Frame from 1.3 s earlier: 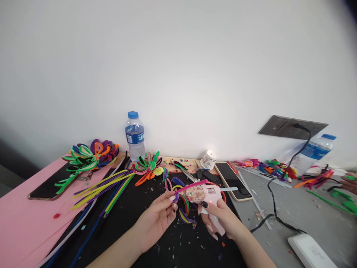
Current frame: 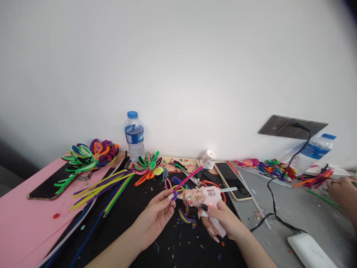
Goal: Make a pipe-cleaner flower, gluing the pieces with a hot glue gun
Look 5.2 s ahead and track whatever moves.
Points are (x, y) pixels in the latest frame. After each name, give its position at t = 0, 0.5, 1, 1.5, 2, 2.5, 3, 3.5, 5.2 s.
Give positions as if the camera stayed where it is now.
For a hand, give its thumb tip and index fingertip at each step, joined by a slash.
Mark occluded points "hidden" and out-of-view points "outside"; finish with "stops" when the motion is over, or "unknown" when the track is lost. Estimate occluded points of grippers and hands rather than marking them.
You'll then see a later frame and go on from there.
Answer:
pink hot glue gun: (209, 197) (209, 196) (210, 196) (209, 197) (209, 196) (210, 195) (210, 196) (211, 196) (222, 191)
right hand: (203, 205)/(201, 213) (204, 202)/(201, 211) (205, 203)/(202, 211) (203, 204)/(201, 212) (204, 203)/(202, 211) (205, 202)/(202, 209) (202, 203)/(201, 209) (204, 203)/(202, 207) (212, 196)/(209, 196)

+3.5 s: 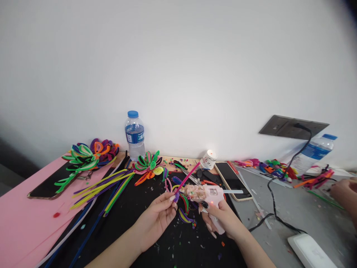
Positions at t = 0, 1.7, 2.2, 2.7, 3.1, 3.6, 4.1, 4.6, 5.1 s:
pink hot glue gun: (211, 196) (222, 191) (254, 176) (258, 183) (263, 191) stops
magenta pipe cleaner with purple coil: (184, 181) (185, 181) (185, 182) (187, 184) (193, 194) (198, 204) (194, 203) (191, 198) (186, 196)
left hand: (173, 200)/(173, 195) (174, 200)/(173, 195) (173, 201)/(173, 195) (175, 201)/(174, 196) (179, 204)/(178, 202) (187, 215)/(185, 212) (185, 211)/(183, 203) (181, 205)/(179, 200) (177, 199)/(177, 195)
right hand: (204, 202)/(202, 207) (212, 196)/(209, 196) (251, 181)/(256, 179) unknown

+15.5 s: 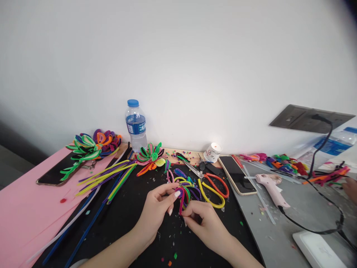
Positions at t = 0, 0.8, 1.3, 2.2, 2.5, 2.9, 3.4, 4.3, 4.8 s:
magenta pipe cleaner with purple coil: (182, 195) (182, 195) (182, 195) (182, 195) (182, 195) (182, 196) (182, 196) (186, 211) (186, 217)
left hand: (180, 192)/(180, 186) (180, 192)/(180, 186) (180, 192)/(181, 187) (180, 192)/(181, 187) (179, 192)/(180, 185) (180, 192)/(181, 186) (181, 192)/(181, 187) (187, 198)/(187, 195) (189, 202)/(190, 199)
right hand: (187, 217)/(187, 225) (187, 216)/(187, 224) (187, 217)/(187, 225) (186, 218)/(186, 226) (187, 217)/(187, 225) (186, 218)/(187, 225) (186, 219)/(186, 225) (183, 213)/(186, 220) (180, 217)/(177, 224)

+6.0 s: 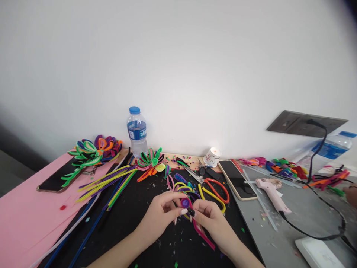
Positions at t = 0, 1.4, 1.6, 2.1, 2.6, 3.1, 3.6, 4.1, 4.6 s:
pink hot glue gun: (271, 191) (271, 191) (271, 191) (271, 191) (271, 191) (271, 191) (270, 186) (251, 191) (220, 200)
magenta pipe cleaner with purple coil: (192, 214) (192, 211) (192, 212) (193, 214) (193, 213) (186, 199) (182, 192) stops
left hand: (185, 209)/(188, 200) (185, 216)/(188, 210) (183, 218)/(187, 211) (186, 222)/(187, 218) (187, 229)/(191, 225) (185, 216)/(184, 211) (183, 207)/(181, 203) stops
right hand: (190, 209)/(195, 220) (193, 211)/(194, 211) (193, 212)/(194, 213) (191, 212)/(193, 212) (190, 211)/(195, 212) (219, 187)/(218, 186) (265, 189)/(278, 190) unknown

